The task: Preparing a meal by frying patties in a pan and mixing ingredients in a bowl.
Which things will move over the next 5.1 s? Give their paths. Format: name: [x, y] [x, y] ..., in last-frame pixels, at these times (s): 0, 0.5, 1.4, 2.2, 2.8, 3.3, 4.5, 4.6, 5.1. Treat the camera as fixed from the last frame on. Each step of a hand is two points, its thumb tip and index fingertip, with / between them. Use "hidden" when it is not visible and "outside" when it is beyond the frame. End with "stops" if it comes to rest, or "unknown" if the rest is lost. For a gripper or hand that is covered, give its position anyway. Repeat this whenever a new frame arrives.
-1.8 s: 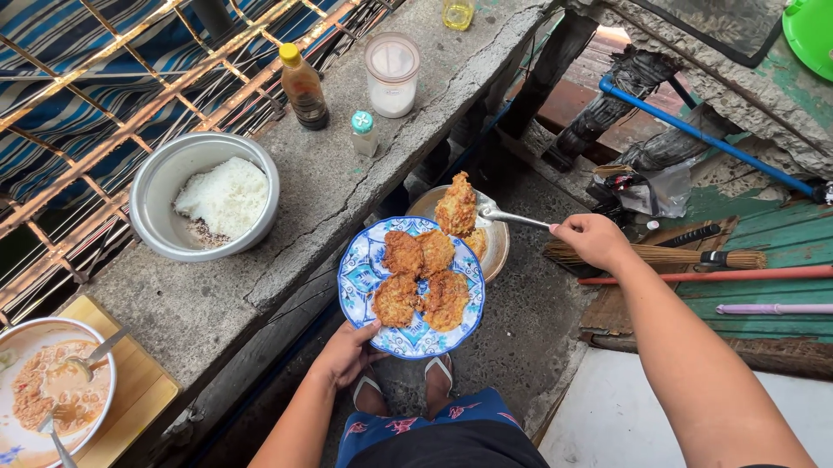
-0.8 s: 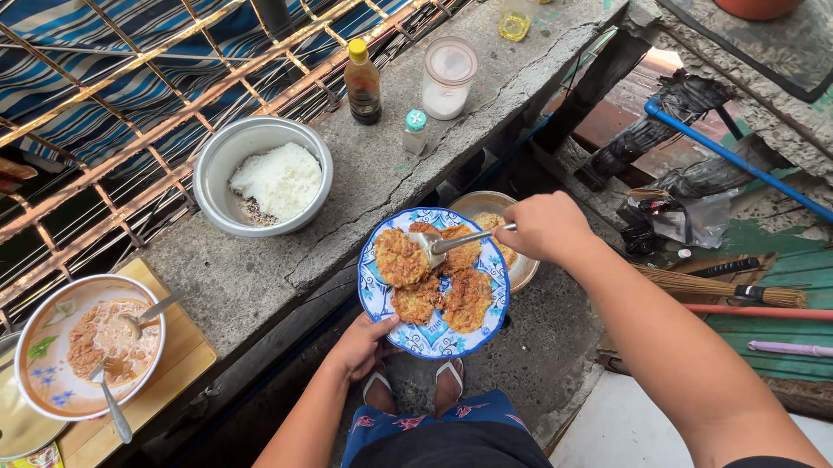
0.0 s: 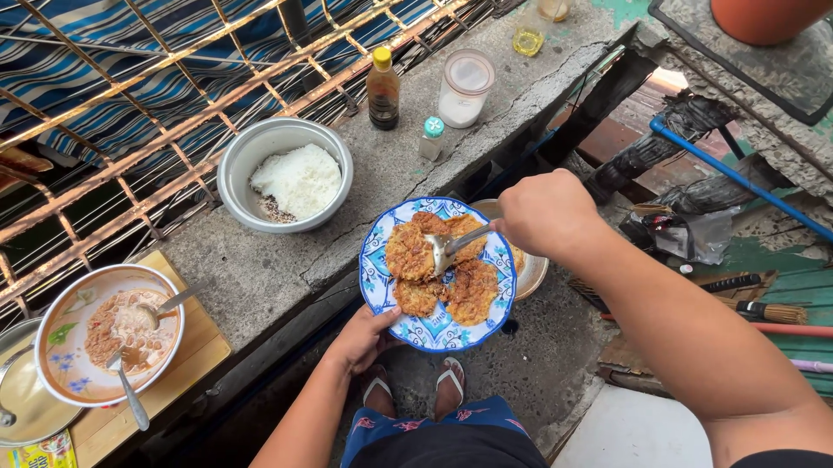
blue and white patterned plate: [437, 274] [429, 252] [272, 199] [257, 181] [265, 172] stops
metal slotted spatula: [456, 244] [481, 208] [531, 266] [520, 276] [525, 269] [512, 266] [508, 257] [505, 255] [502, 239]
browned fried patty: [409, 252] [398, 231] [239, 198] [219, 181] [232, 175] stops
pale golden patty: [515, 256] [515, 256] [515, 256] [515, 256] [515, 256] [486, 224] [483, 239] [478, 236] [472, 243]
left hand: [399, 308]/[408, 300] [389, 296]/[398, 285] [258, 256]/[257, 232] [239, 233]/[255, 227] [374, 287]/[381, 297] [382, 332]/[381, 342] [386, 345]/[385, 355] [385, 344]/[383, 355] [371, 348]/[370, 358]
right hand: [494, 235]/[529, 227] [551, 207]/[571, 203] [563, 295]/[566, 304] [546, 296]/[550, 309] [548, 293]/[551, 292] [537, 288]/[536, 287] [545, 281]/[540, 279] [538, 276]/[535, 273] [529, 256]/[527, 252]

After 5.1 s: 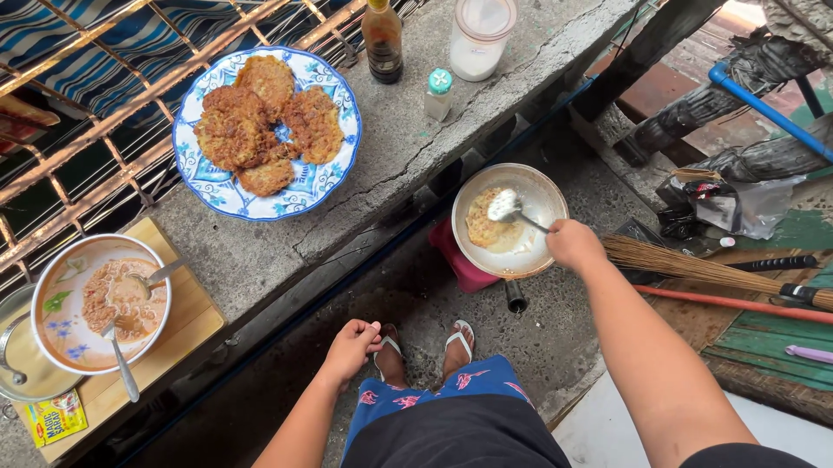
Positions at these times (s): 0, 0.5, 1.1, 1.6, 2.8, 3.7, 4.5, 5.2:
metal slotted spatula: [523, 217] [539, 239] [544, 234] [541, 249] [508, 222] [547, 236] [536, 241] [546, 235]
left hand: [376, 324]/[375, 332] [378, 323]/[376, 333] [381, 320]/[379, 329] [379, 321]/[378, 330] [377, 328]/[376, 338] [433, 267]/[430, 275] [428, 284]/[426, 291] [432, 274]/[431, 283]
right hand: [551, 238]/[549, 232] [569, 258]/[570, 257] [575, 257]/[574, 256] [568, 265]/[569, 264] [534, 240]/[533, 236] [574, 276]/[576, 263] [569, 279]/[565, 265] [573, 271]/[573, 262]

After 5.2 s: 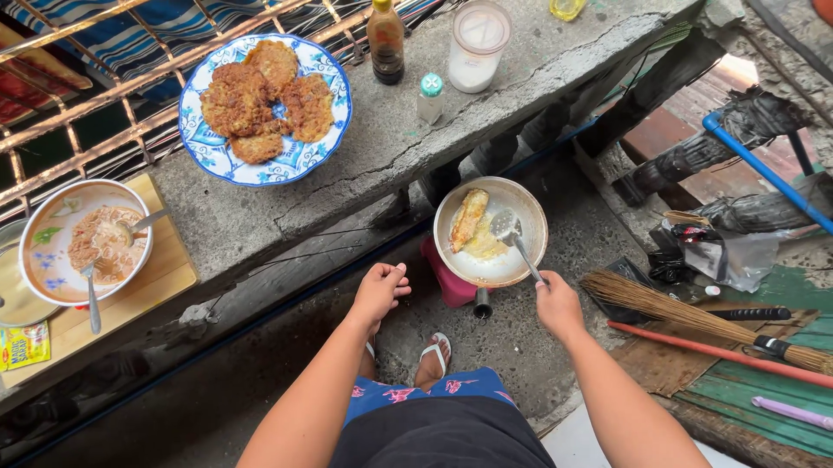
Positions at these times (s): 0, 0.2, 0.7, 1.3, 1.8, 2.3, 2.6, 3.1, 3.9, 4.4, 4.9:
metal slotted spatula: [519, 246] [525, 248] [529, 244] [389, 155] [304, 120] [287, 129] [294, 126] stops
floral bowl of patty mixture: [86, 242] [86, 242] [86, 242] [86, 242] [86, 242] [86, 242] [86, 242] [86, 242] [90, 256] [141, 247] [152, 246]
metal spoon: [141, 225] [141, 225] [141, 225] [141, 225] [141, 225] [141, 225] [141, 225] [122, 239] [129, 253] [146, 266] [157, 266]
metal fork: [92, 298] [92, 298] [92, 298] [92, 298] [92, 298] [55, 285] [75, 285] [9, 284] [35, 270] [93, 266] [102, 269]
left hand: [402, 265]/[401, 274] [406, 264]/[405, 273] [411, 257]/[409, 267] [312, 230]/[320, 238] [185, 241]/[197, 239] [79, 292]/[55, 287] [92, 323]/[60, 297] outside [3, 303]/outside [64, 282]/[62, 263] [79, 273]/[87, 260]
right hand: [541, 283]/[543, 275] [547, 286]/[548, 282] [554, 284]/[551, 280] [442, 206]/[432, 197] [317, 182]/[329, 158] [298, 210]/[329, 165] [175, 229]/[167, 190] [143, 235]/[143, 230] [126, 247]/[137, 240] [142, 269]/[155, 257] [150, 275]/[159, 262]

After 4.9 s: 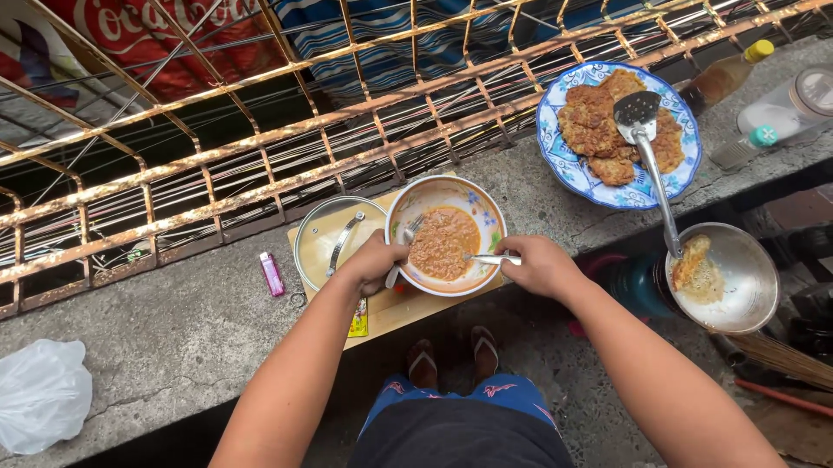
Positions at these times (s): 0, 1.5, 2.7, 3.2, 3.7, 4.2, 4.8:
floral bowl of patty mixture: [445, 235] [638, 328] [712, 282] [692, 267] stops
metal spoon: [487, 257] [732, 348] [803, 323] [822, 289] [792, 282] [817, 265] [829, 275]
metal fork: [402, 250] [602, 350] [687, 300] [677, 294] stops
left hand: [406, 252]/[403, 240] [611, 364]/[602, 316] [694, 312]/[681, 273] [688, 302]/[664, 271] [695, 305]/[672, 273] [695, 302]/[670, 269] [694, 304]/[667, 268]
right hand: [503, 266]/[499, 254] [788, 386]/[780, 369] outside/[829, 334] outside [822, 299]/[819, 295] outside outside

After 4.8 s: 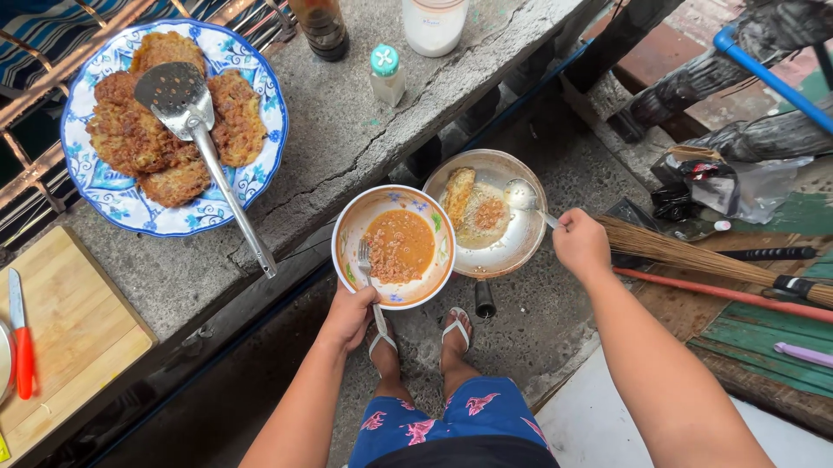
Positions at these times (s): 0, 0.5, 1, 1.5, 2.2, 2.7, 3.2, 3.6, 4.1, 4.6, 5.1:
floral bowl of patty mixture: [393, 247] [437, 235] [450, 241] [437, 246] [439, 245] [415, 250] [390, 260] [386, 257] [388, 255] [388, 257] [408, 252]
metal spoon: [535, 208] [510, 233] [496, 240] [485, 260] [504, 257] [523, 231] [515, 226] [510, 214] [514, 217] [521, 219] [518, 223]
metal fork: [371, 286] [412, 270] [420, 275] [409, 278] [411, 278] [392, 285] [369, 301] [367, 298] [368, 297] [368, 299] [389, 287]
left hand: [377, 297]/[362, 258] [416, 278]/[403, 241] [424, 281]/[414, 245] [416, 285]/[401, 250] [417, 285]/[403, 249] [396, 293]/[382, 258] [374, 311]/[360, 273] [371, 308]/[358, 272] [373, 307]/[359, 271] [374, 308]/[360, 272] [394, 295]/[381, 260]
right hand: [562, 226]/[564, 222] [553, 255]/[554, 247] [527, 256]/[530, 249] [516, 272]/[518, 266] [528, 269]/[531, 264] [557, 252]/[557, 247] [538, 240]/[543, 239] [537, 229]/[540, 226] [537, 233]/[540, 229] [543, 238]/[547, 236] [549, 249]/[551, 249]

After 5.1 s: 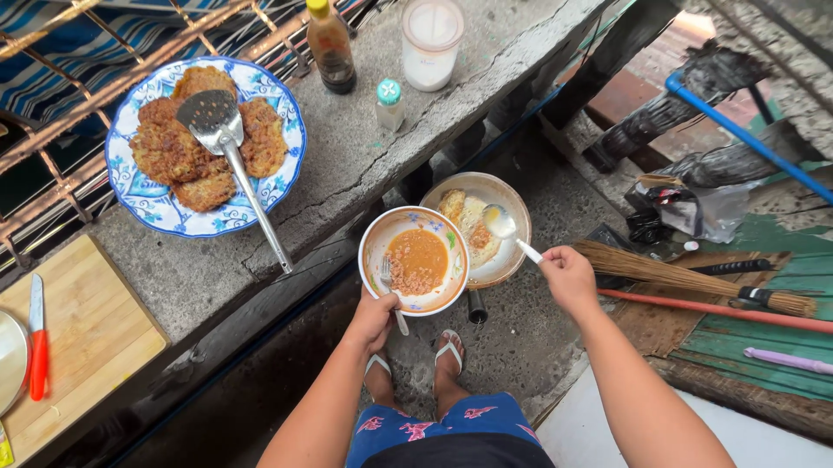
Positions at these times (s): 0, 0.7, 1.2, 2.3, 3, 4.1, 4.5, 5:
floral bowl of patty mixture: [413, 260] [404, 269] [325, 320] [63, 309] outside stops
metal spoon: [514, 237] [435, 287] [337, 346] [89, 324] [62, 336] [85, 333] [73, 283] [84, 329]
metal fork: [393, 295] [374, 304] [293, 360] [63, 357] outside outside outside outside
left hand: [398, 302]/[385, 270] [377, 312]/[374, 275] [298, 371]/[306, 326] [62, 364]/[64, 334] outside outside outside outside
right hand: [543, 261]/[544, 261] [463, 307]/[465, 297] [383, 364]/[381, 351] [137, 334]/[127, 322] [92, 339]/[90, 328] [111, 334]/[115, 326] [109, 298]/[102, 280] [106, 334]/[114, 322]

